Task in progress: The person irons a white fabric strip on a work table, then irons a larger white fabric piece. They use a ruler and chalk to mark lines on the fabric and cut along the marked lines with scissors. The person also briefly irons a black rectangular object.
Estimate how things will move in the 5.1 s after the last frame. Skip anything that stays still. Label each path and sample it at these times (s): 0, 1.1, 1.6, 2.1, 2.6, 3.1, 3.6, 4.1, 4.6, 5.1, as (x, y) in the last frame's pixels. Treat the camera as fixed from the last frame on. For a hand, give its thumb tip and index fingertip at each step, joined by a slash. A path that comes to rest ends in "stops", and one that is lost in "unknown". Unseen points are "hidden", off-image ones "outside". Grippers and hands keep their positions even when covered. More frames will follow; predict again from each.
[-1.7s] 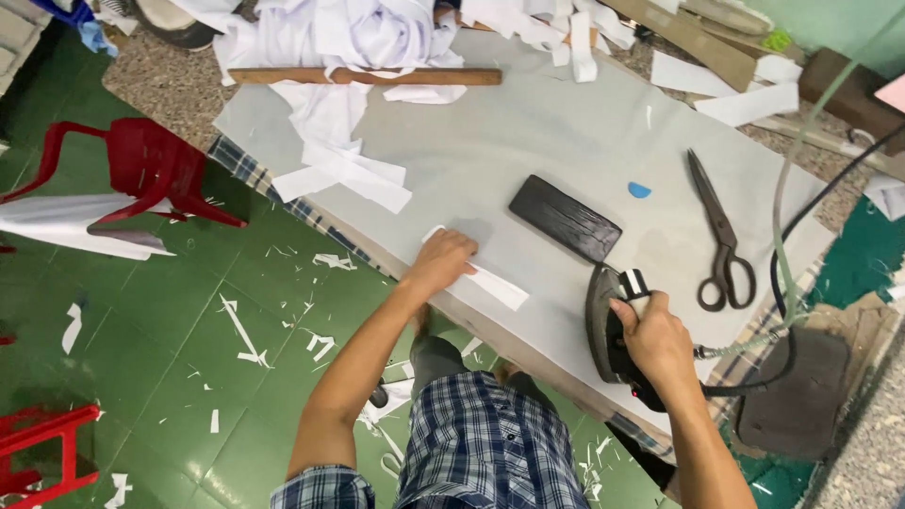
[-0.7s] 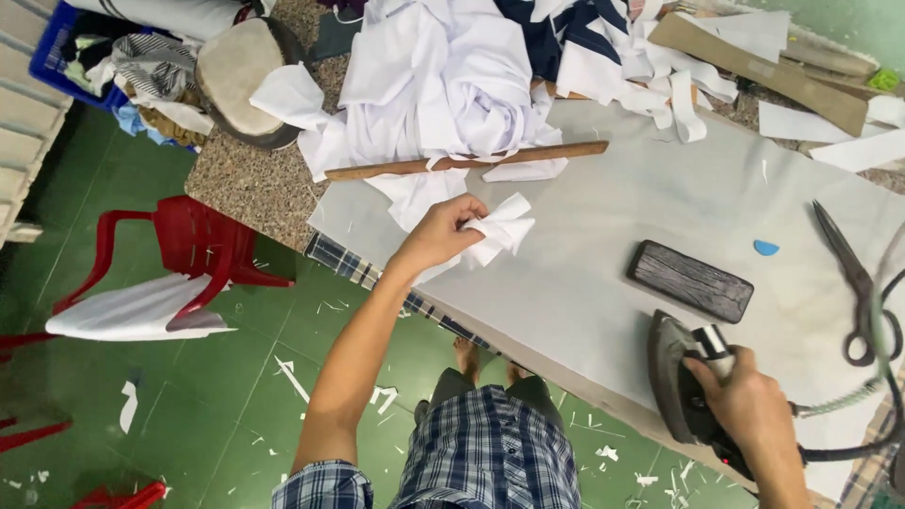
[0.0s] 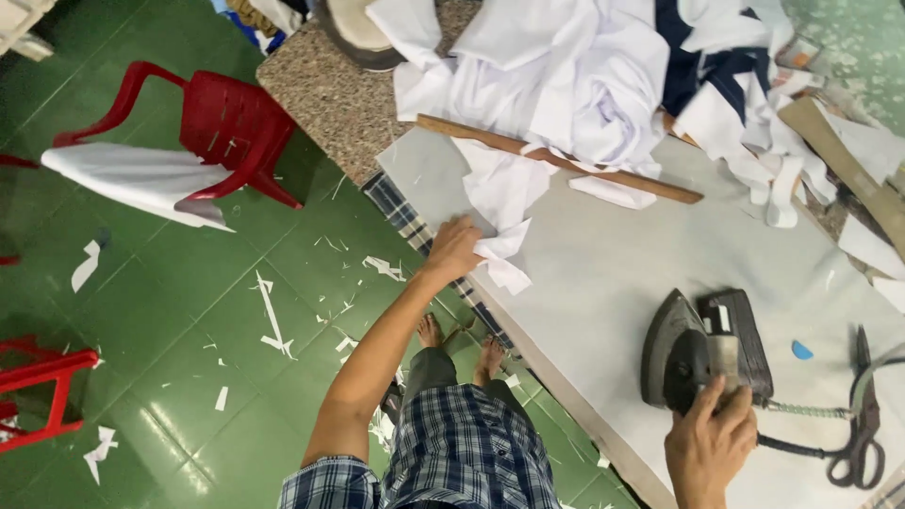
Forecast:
steam iron: (693, 361) hidden hidden hidden (606, 347) (688, 359) (699, 464) outside outside outside
black rectangular block: (738, 339) (738, 339) (738, 339) (738, 339) (738, 339) (738, 339) (738, 339) (727, 349) (694, 336) (714, 269)
red plastic armchair: (219, 134) (219, 134) (222, 139) (238, 170) (295, 250) (325, 251) stops
broad white fabric panel: (134, 180) (134, 180) (144, 179) (184, 219) (227, 302) (265, 286) stops
bunch of small white fabric strips: (502, 257) (220, 146) (326, 242) stops
left hand: (486, 254)/(478, 242) (147, 117)/(145, 116) (131, 176)/(87, 195) (195, 237)/(192, 243) (239, 336)/(234, 347) (420, 291)/(419, 288) (677, 369)/(694, 349) (714, 387)/(735, 349) (701, 385)/(710, 346) (838, 383)/(854, 379)
right hand: (680, 408)/(724, 380) (134, 114)/(151, 113) (230, 125)/(248, 121) (269, 177)/(283, 172) (323, 267)/(339, 258) (692, 330)/(725, 324) (701, 449)/(736, 453) outside outside outside

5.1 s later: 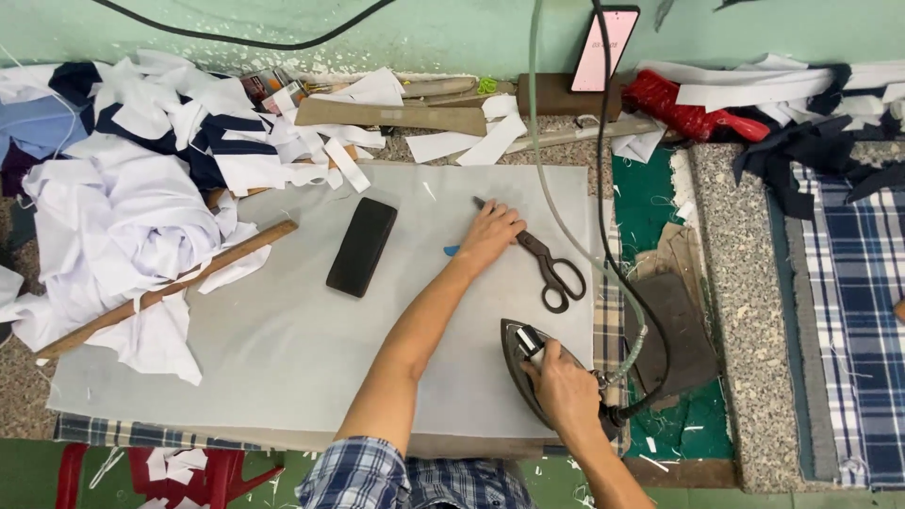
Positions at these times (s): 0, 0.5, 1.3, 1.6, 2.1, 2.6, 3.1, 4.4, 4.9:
steam iron: (549, 375) (555, 326) (555, 326) (545, 319) (537, 359) (517, 305) stops
black rectangular block: (362, 246) (361, 242) (344, 268) (371, 265) (502, 230) (508, 218) stops
large tailor's scissors: (534, 250) (539, 223) stops
wooden ruler: (167, 290) (167, 290) (167, 290) (167, 290) (167, 290) (167, 290) (167, 290) (191, 257) (215, 259)
long white fabric offcut: (153, 339) (153, 339) (153, 339) (153, 339) (153, 339) (153, 339) (153, 339) (397, 360) (459, 382)
left hand: (517, 238)/(521, 226) (382, 269)/(371, 241) (346, 296)/(348, 274) (373, 289)/(378, 268) (501, 253)/(517, 233) (398, 323)/(389, 291) (219, 402)/(216, 386) (197, 270)/(177, 251) (359, 406)/(369, 369)
right hand: (523, 370)/(549, 358) (467, 297)/(473, 280) (399, 202)/(418, 194) (531, 311)/(557, 288) (534, 351)/(552, 339) (510, 287)/(529, 284) (226, 326)/(224, 311) (388, 393)/(405, 367) (542, 402)/(546, 404)

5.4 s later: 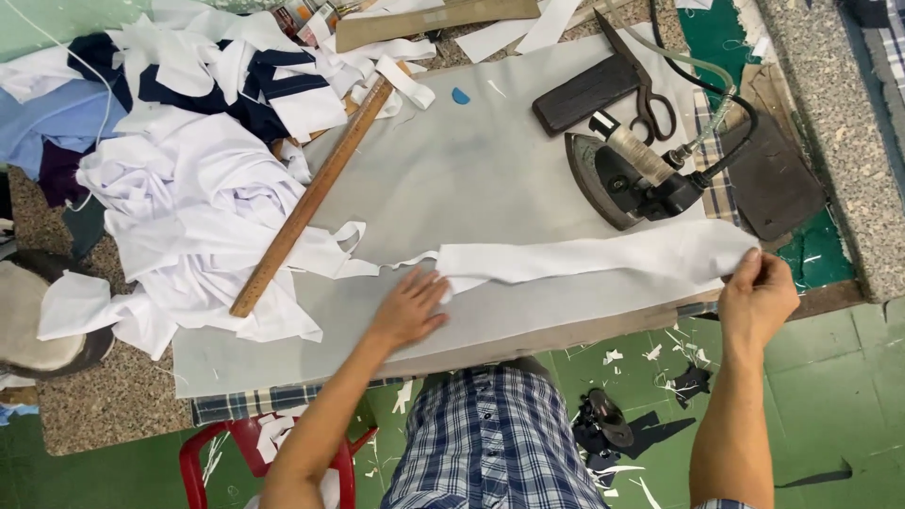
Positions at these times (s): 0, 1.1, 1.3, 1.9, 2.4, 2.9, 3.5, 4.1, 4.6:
wooden ruler: (312, 195) (295, 192) (154, 222) (89, 309) (178, 247) (190, 256) stops
long white fabric offcut: (594, 257) (321, 108) (225, 138) hidden hidden hidden hidden hidden hidden
large white fabric piece: hidden hidden hidden (378, 243) (433, 252) (396, 261) (430, 248) hidden hidden
L-shaped white fabric piece: (102, 311) (102, 311) (102, 311) (102, 311) (102, 311) (102, 311) (119, 305) (321, 325) (431, 259)
left hand: (452, 318)/(451, 281) (275, 293)/(261, 285) (222, 352)/(195, 348) (202, 388)/(188, 389) (265, 326)/(227, 324) (423, 240)/(408, 223) (179, 323)/(164, 323) (301, 319)/(291, 309) (358, 257)/(338, 244)
right hand: (757, 251)/(750, 257) (326, 121)/(335, 126) (228, 119)/(225, 110) (495, 175)/(503, 174) (501, 204)/(505, 194) (491, 243)/(477, 220) (430, 292)/(439, 225) (339, 328)/(314, 300) (547, 244)/(564, 226)

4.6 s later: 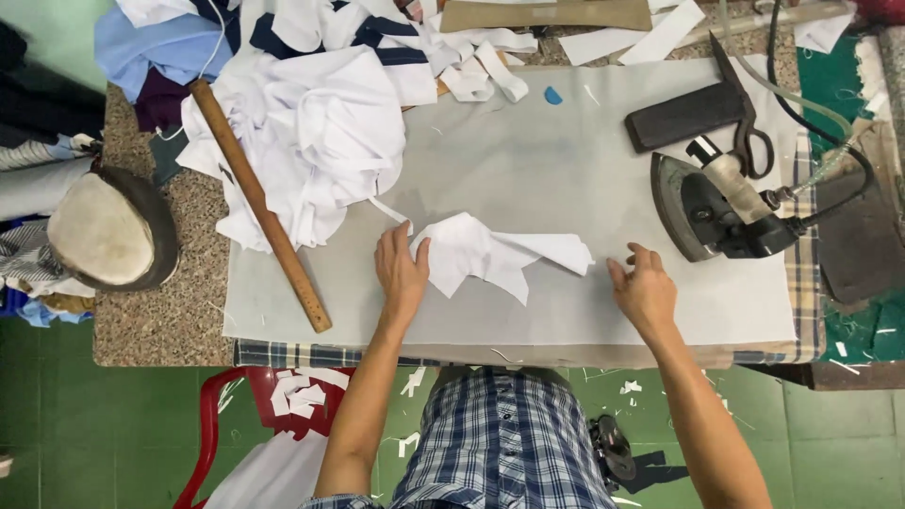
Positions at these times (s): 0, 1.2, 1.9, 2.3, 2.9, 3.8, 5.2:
steam iron: (714, 205) (714, 205) (714, 205) (714, 205) (714, 205) (714, 205) (437, 293)
L-shaped white fabric piece: (495, 254) (486, 270) (492, 210) (500, 260) (500, 260) (478, 267) (464, 261)
left hand: (424, 238)/(406, 222) (405, 271)/(400, 264) (409, 243)/(411, 240) (410, 314)/(419, 310) (426, 323)/(411, 290) (477, 238)/(468, 192) (340, 295)/(299, 284)
right hand: (611, 263)/(631, 249) (575, 252)/(576, 239) (594, 187)/(604, 191) (606, 275)/(596, 274) (533, 321)/(540, 287) (564, 319)/(577, 283) (393, 291)/(421, 280)

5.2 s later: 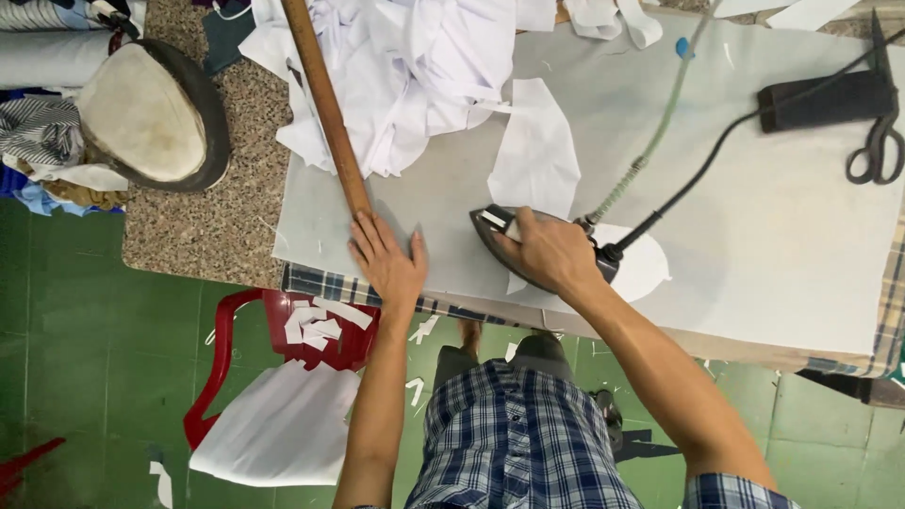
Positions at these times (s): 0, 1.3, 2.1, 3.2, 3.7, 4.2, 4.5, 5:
steam iron: (537, 247) (779, 297) (832, 236) (828, 226) stops
blue tailor's chalk: (683, 48) (683, 48) (683, 48) (684, 42) (687, 282) (666, 261) (661, 245) (655, 246)
wooden ruler: (328, 106) (393, 189) (515, 194) (451, 338) (602, 271) (628, 282) stops
left hand: (416, 233)/(375, 213) (450, 214)/(451, 202) (518, 221)/(520, 184) (463, 355)/(465, 354) (601, 283)/(596, 283) (627, 285)/(619, 295) stops
right hand: (498, 238)/(526, 231) (773, 266)/(792, 278) (843, 229)/(885, 207) (684, 45)/(691, 50) (687, 288)/(690, 288) (670, 270)/(671, 260) (667, 255)/(666, 243) (660, 254)/(657, 242)

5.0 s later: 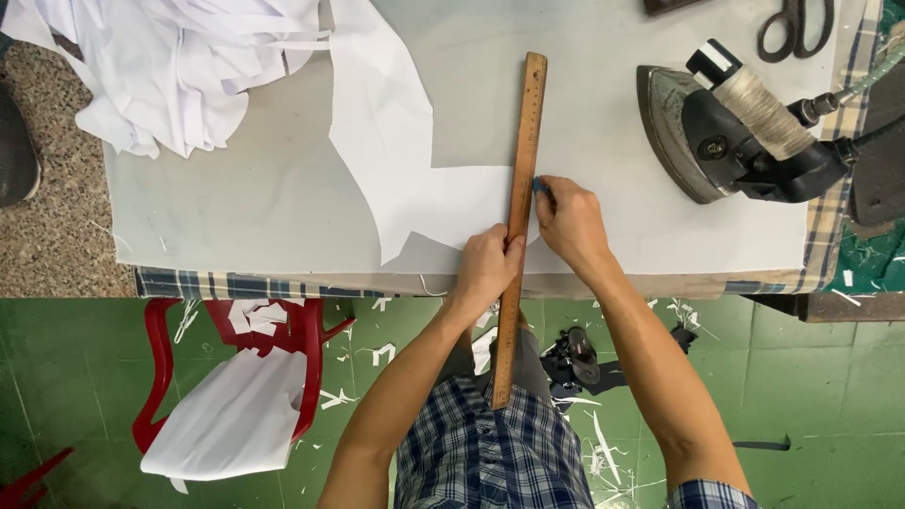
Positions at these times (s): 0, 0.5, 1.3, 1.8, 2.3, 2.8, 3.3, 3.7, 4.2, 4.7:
blue tailor's chalk: (539, 185) (617, 282) (717, 115) (583, 208) (542, 212) (426, 205) (372, 220) (472, 202) (637, 173) (590, 189)
wooden ruler: (518, 230) (453, 225) (439, 286) (446, 246) (432, 243) (431, 240) (428, 238) (436, 238) (319, 311) (448, 335)
left hand: (518, 236)/(510, 246) (455, 243)/(450, 246) (419, 290)/(419, 282) (424, 248)/(430, 246) (428, 242)/(435, 245) (429, 240)/(436, 241) (433, 240)/(440, 240) (428, 237)/(438, 239) (341, 318)/(322, 299) (464, 317)/(450, 299)
right hand: (543, 194)/(540, 181) (620, 295)/(623, 273) (725, 121)/(731, 112) (587, 207)/(589, 201) (553, 210)/(545, 204) (438, 207)/(429, 201) (386, 221)/(382, 215) (481, 225)/(483, 227) (651, 180)/(642, 160) (595, 187)/(592, 182)

